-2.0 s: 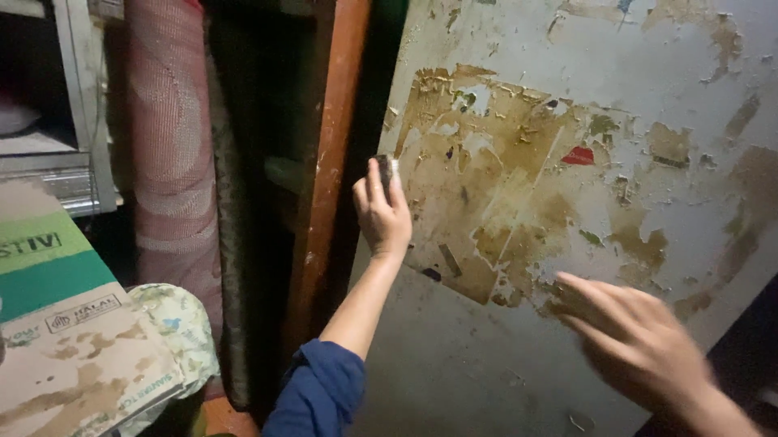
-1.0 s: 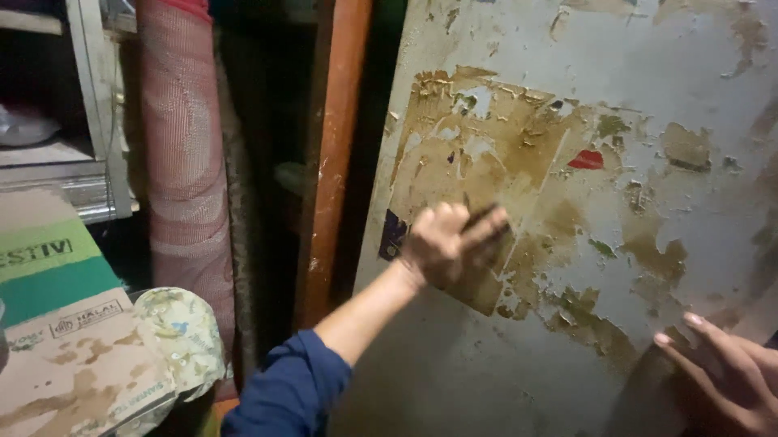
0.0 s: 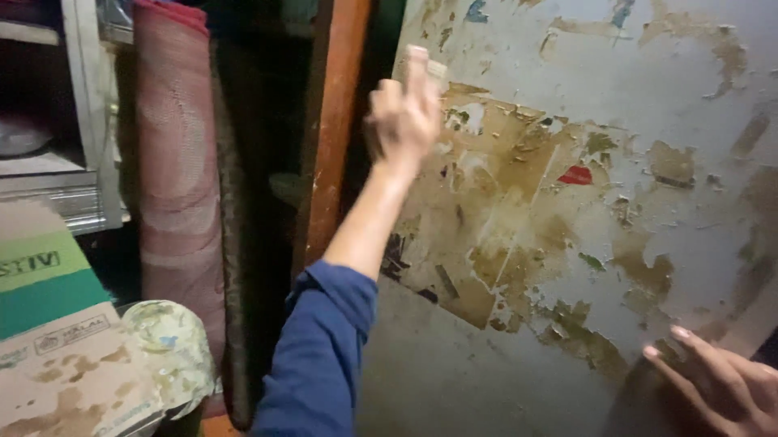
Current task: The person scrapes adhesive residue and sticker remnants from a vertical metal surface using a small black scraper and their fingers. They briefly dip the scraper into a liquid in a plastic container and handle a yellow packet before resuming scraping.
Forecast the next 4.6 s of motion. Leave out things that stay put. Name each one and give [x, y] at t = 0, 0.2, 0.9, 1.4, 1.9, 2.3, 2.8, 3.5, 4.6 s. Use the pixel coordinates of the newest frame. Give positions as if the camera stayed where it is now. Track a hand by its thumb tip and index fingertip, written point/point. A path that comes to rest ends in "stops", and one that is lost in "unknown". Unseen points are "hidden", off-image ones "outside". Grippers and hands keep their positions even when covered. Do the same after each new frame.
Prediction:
small black scraper: [433, 76] [477, 78] hidden hidden [642, 82] [675, 5] outside outside outside
left hand: [430, 77]/[435, 64] [463, 78]/[450, 42] [418, 23]/[401, 5] [503, 28]/[497, 16] [603, 92]/[628, 38] [675, 26]/[673, 18] [759, 62]/[776, 1] outside outside
right hand: [677, 406]/[651, 353] [676, 386]/[650, 354] [662, 416]/[648, 348] [673, 391]/[653, 354] [682, 388]/[665, 356] [687, 387]/[671, 360] [696, 392]/[680, 370] [710, 398]/[692, 377] [711, 408]/[689, 389]

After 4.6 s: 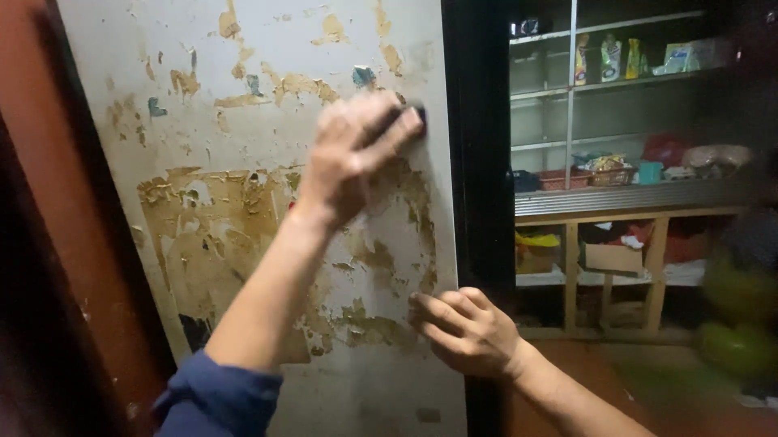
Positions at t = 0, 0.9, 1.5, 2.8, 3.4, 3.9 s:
small black scraper: [399, 124] [398, 141] [385, 166] [348, 323] [344, 193] [324, 200]
left hand: [415, 140]/[427, 121] [401, 163]/[416, 140] [370, 178]/[377, 164] [326, 404]/[315, 371] [322, 381]/[302, 345] [330, 391]/[311, 352]
right hand: [428, 329]/[415, 323] [495, 217]/[458, 197] [399, 181]/[396, 173] [379, 303]/[346, 304] [374, 208]/[337, 201] [344, 223]/[318, 211]

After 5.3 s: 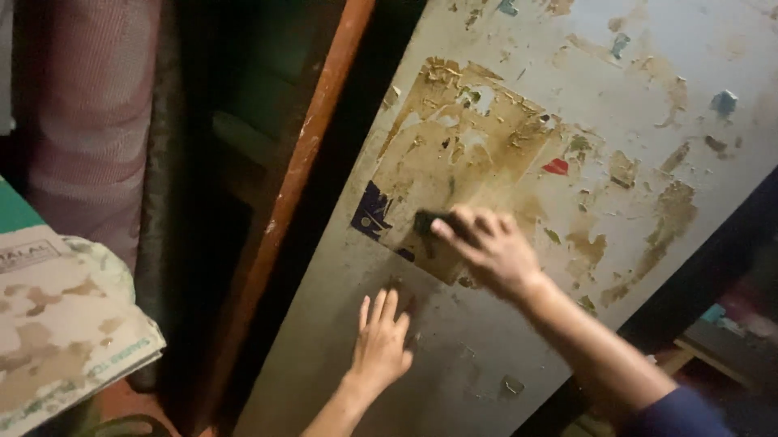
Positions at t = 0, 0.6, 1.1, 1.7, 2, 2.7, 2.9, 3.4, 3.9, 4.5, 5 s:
small black scraper: [436, 226] [480, 108] [366, 157] [353, 189] [343, 221] [424, 46] [358, 157] [376, 151] [450, 147] [496, 166] [502, 163]
left hand: [403, 345]/[400, 322] [380, 272]/[381, 236] [370, 284]/[367, 253] [352, 299]/[350, 293] [350, 300]/[350, 288] [360, 267]/[351, 224] [364, 267]/[342, 263] [354, 272]/[341, 261] [357, 176]/[359, 162] [384, 97]/[396, 91] [372, 92]/[379, 93]
right hand: [472, 240]/[446, 219] [480, 146]/[468, 115] [385, 183]/[368, 163] [374, 207]/[352, 189] [375, 233]/[347, 213] [432, 87]/[409, 48] [390, 137]/[367, 114] [402, 168]/[374, 151] [466, 172]/[449, 155] [503, 185]/[495, 163] [502, 182]/[504, 160]

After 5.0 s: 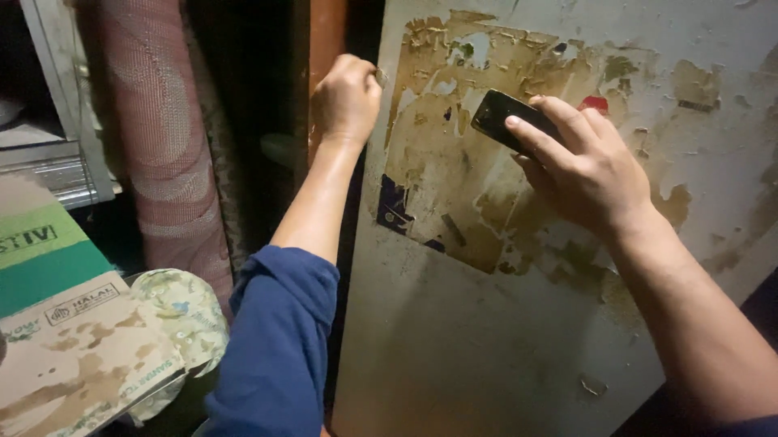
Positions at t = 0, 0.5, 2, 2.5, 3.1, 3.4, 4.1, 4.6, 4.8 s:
left hand: [366, 79]/[375, 77] [385, 66]/[387, 87] [384, 73]/[377, 91] [362, 84]/[362, 97] [384, 68]/[379, 88] [384, 73]/[380, 85] [381, 51]/[380, 68] [386, 63]/[386, 86] [377, 72]/[373, 82]

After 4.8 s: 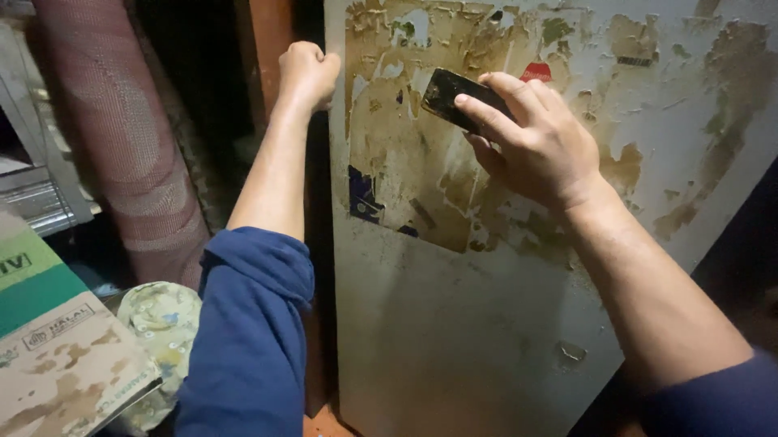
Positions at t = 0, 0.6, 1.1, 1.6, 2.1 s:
left hand: [323, 64]/[319, 75] [314, 90]/[314, 90] [327, 80]/[330, 78] stops

